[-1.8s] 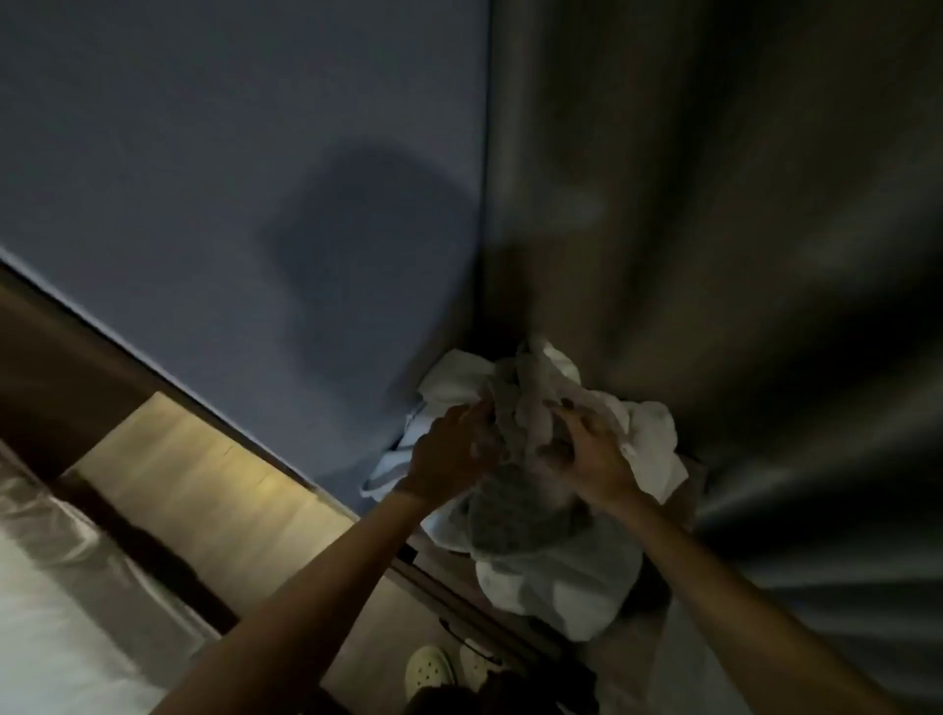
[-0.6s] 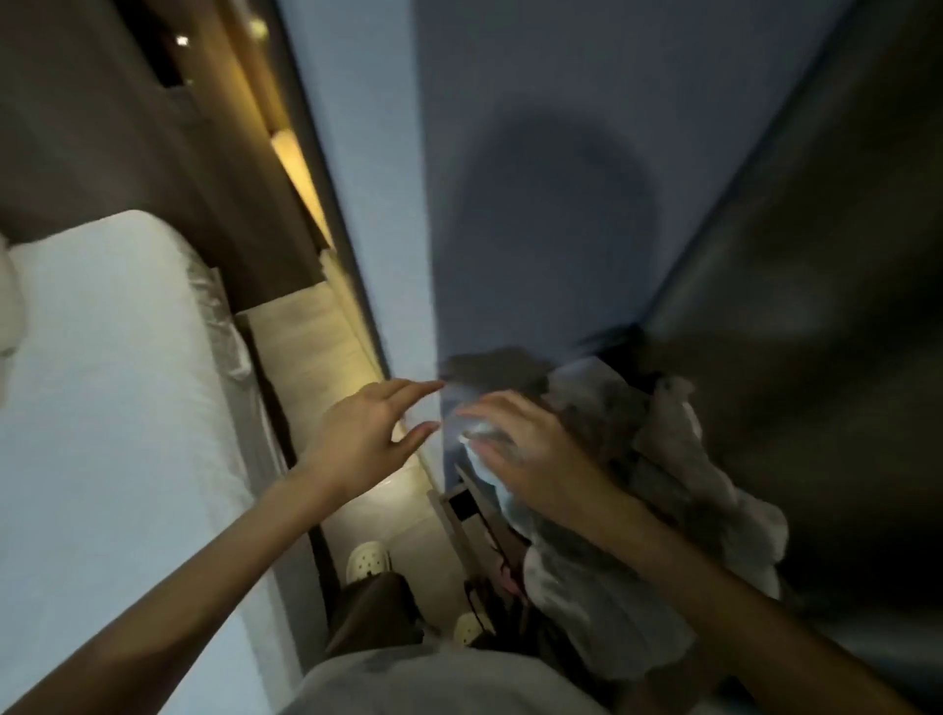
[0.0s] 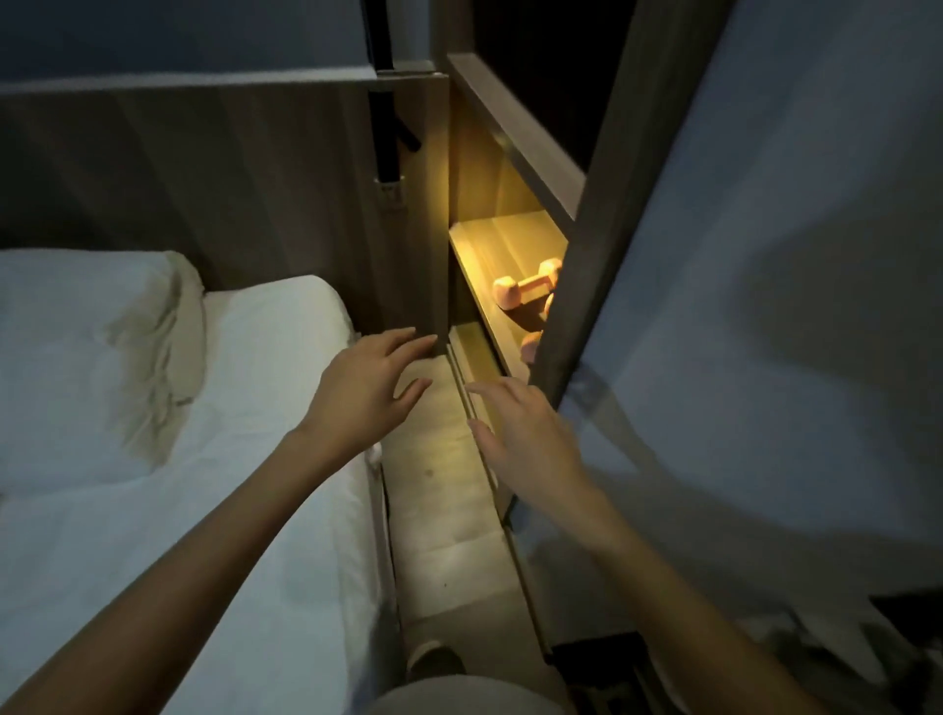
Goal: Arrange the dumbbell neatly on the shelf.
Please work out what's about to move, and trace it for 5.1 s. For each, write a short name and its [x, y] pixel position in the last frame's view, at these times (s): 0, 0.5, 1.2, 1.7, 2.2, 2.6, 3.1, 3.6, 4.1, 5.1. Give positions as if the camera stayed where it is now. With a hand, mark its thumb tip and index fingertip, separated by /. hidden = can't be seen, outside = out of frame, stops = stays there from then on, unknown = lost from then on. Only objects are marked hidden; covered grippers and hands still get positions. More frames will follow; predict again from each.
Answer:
larger peach dumbbell: [528, 286] [528, 286] [528, 286] [528, 286] [531, 282] [537, 287] [542, 291] [552, 299] [556, 300] [514, 274]
smaller peach dumbbell: [539, 330] [539, 330] [539, 330] [539, 330] [545, 323] [549, 325] [558, 331] [600, 348] [611, 346] [540, 303]
left hand: [429, 376]/[430, 333] [412, 226]/[414, 192] [452, 199]/[462, 184] [484, 250]/[504, 239] [492, 295]/[512, 276] [498, 301]/[520, 282] [503, 309]/[525, 289] [513, 316]/[539, 295] [516, 314]/[543, 296] [502, 297]/[507, 275]
right hand: [471, 416]/[465, 381] [447, 243]/[449, 219] [470, 230]/[474, 217] [504, 279]/[522, 274] [518, 341]/[535, 331] [533, 329]/[540, 339] [518, 337]/[538, 337] [569, 366]/[593, 341] [583, 360]/[604, 344] [515, 325]/[524, 317]

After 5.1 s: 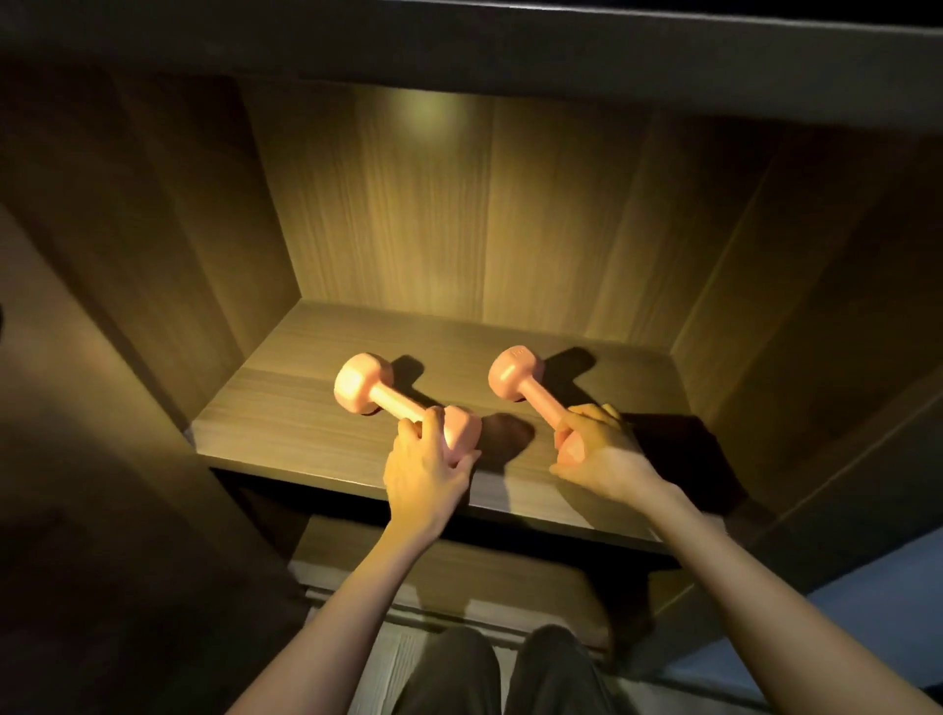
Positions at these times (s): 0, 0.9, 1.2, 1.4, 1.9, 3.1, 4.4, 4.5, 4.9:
larger peach dumbbell: [405, 407] [380, 405] [351, 392] [345, 388] [349, 387] [336, 374] [315, 324] [315, 324] [308, 325]
smaller peach dumbbell: [544, 404] [448, 352] [404, 336] [388, 330] [371, 322] [334, 296] stops
left hand: [477, 454]/[439, 416] [382, 426]/[405, 389] [360, 402]/[374, 370] [359, 416]/[359, 370] [366, 409]/[351, 371] [347, 393]/[322, 348] [325, 396]/[317, 371] stops
right hand: [548, 471]/[552, 445] [458, 377]/[467, 346] [410, 362]/[423, 335] [394, 350]/[401, 312] [415, 358]/[402, 315] [347, 373]/[345, 342] [337, 348]/[351, 314] [338, 347]/[352, 312] [368, 358]/[346, 308]

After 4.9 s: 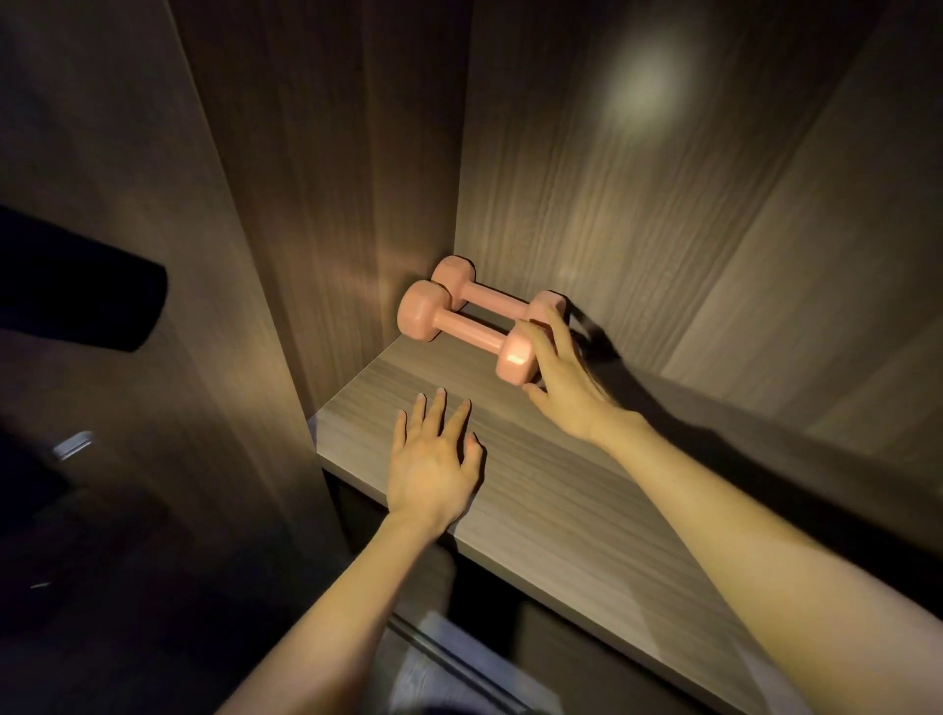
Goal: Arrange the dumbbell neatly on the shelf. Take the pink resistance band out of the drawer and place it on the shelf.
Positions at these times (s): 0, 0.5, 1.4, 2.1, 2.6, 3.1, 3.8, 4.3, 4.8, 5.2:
left hand: [471, 428]/[465, 393] [562, 464]/[553, 408] unknown
right hand: [528, 390]/[518, 323] [645, 473]/[634, 396] unknown

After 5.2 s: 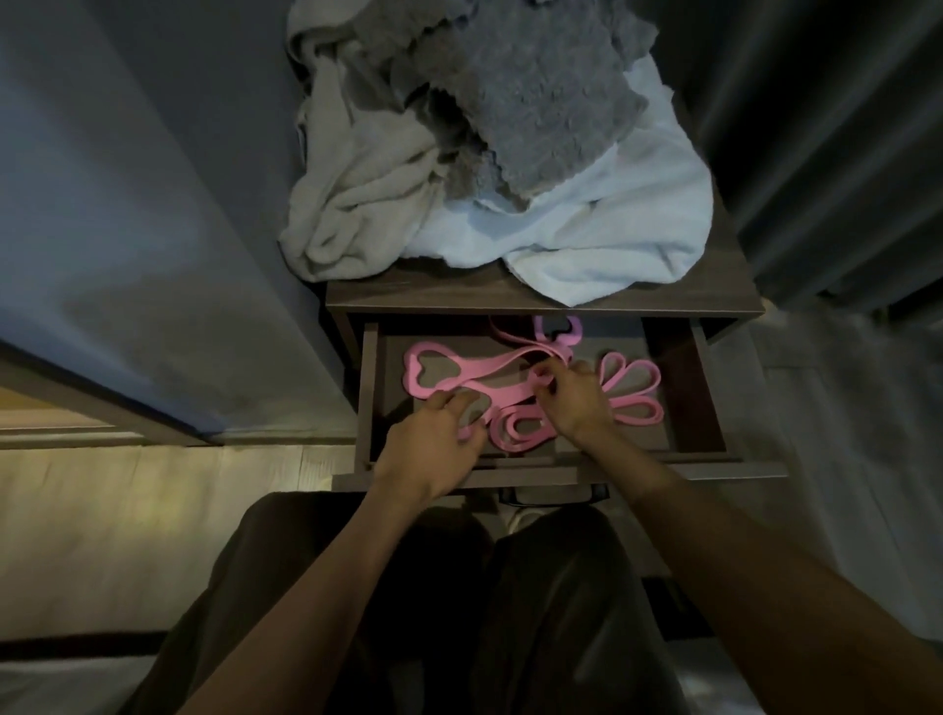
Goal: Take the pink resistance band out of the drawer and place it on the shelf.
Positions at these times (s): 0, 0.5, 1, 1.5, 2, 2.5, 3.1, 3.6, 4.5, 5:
lilac-pink band with heart handles: [557, 332] [544, 355] [613, 353] [515, 332] [413, 390] [410, 376] [387, 365] [238, 350] [153, 480] [259, 404]
pink band with heart handles: [479, 372] [520, 385] [606, 376] [591, 242] [436, 310] [448, 302] [410, 286] [216, 193] [133, 347] [254, 302]
folded pink loop band with label: [578, 410] [578, 410] [578, 410] [578, 410] [578, 410] [572, 410] [558, 384] [576, 399] [488, 388] [500, 310]
dark wooden drawer: [538, 410] [538, 410] [538, 410] [538, 410] [538, 410] [538, 410] [538, 410] [538, 410] [549, 387] [553, 340]
left hand: [483, 414]/[475, 381] [501, 420]/[481, 346] [595, 411]/[588, 355] [515, 286]/[496, 210] [426, 341]/[422, 283] [415, 346]/[420, 311] [388, 321]/[392, 269] [177, 303]/[152, 216] [99, 428]/[49, 349] [223, 354]/[214, 292]
right hand: [542, 381]/[541, 366] [569, 405]/[550, 397] [658, 408]/[645, 391] [671, 335]/[659, 319] [579, 417]/[567, 369] [571, 424]/[552, 394] [546, 401]/[539, 354] [548, 446]/[546, 378] [457, 430]/[449, 380] [481, 335]/[474, 291]

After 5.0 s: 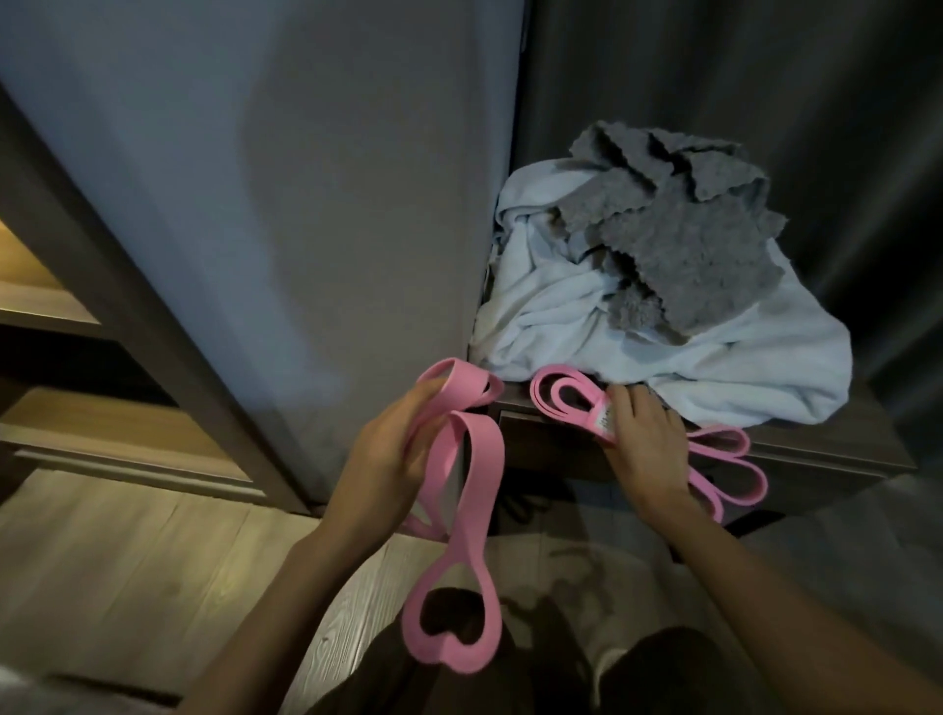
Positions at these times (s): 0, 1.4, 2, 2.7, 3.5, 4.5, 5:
lilac-pink band with heart handles: [476, 472] outside outside outside outside outside outside
pink band with heart handles: [454, 391] hidden hidden outside outside outside outside
folded pink loop band with label: [626, 427] hidden hidden outside outside outside outside
right hand: [619, 448]/[616, 406] outside outside outside outside outside/[13, 224] outside

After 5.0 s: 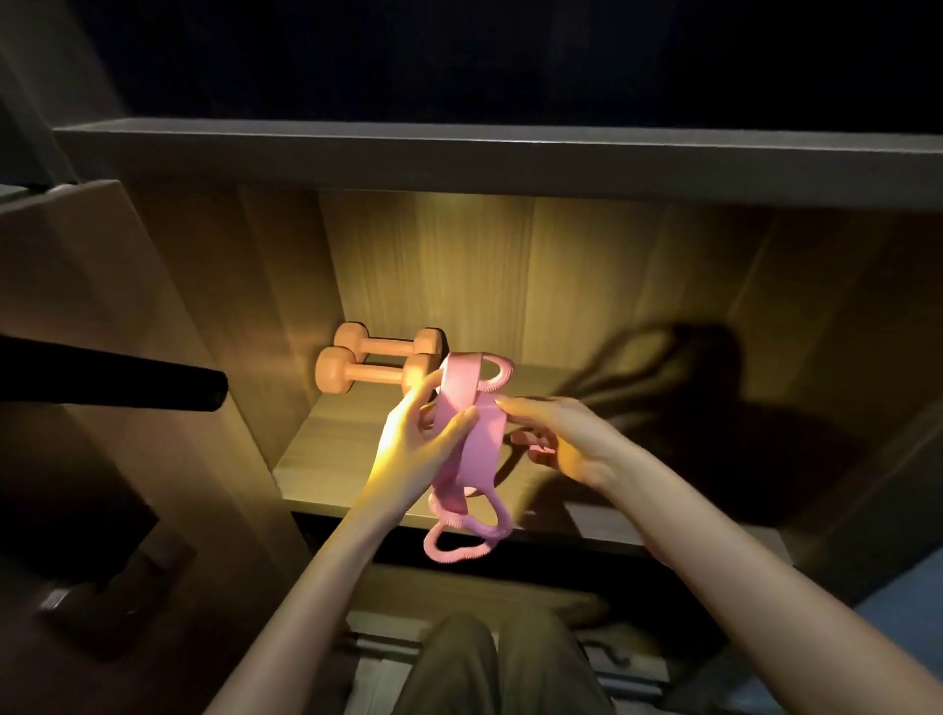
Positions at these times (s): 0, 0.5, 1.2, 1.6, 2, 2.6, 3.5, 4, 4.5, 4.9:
lilac-pink band with heart handles: [464, 442] [438, 442] [436, 459] [444, 440] [448, 427] [427, 463] [422, 477] [426, 476] [420, 485] [399, 470]
pink band with heart handles: [483, 427] [575, 408] [541, 403] [543, 410] [545, 418] stops
left hand: [474, 406]/[463, 368] [455, 371]/[449, 350] [469, 394]/[469, 403] [455, 408]/[453, 394] [441, 469]/[444, 457] [403, 415]/[385, 398] [407, 437]/[391, 412] [387, 438]/[368, 408] [381, 455]/[371, 440] [360, 446]/[353, 447]
right hand: [491, 404]/[494, 412] [579, 375]/[578, 365] [537, 417]/[530, 371] [480, 387]/[471, 360] [489, 356]/[482, 375] [451, 470]/[431, 482] [430, 505]/[419, 462] [437, 495]/[428, 463] [439, 491]/[428, 480] [440, 464]/[430, 456]

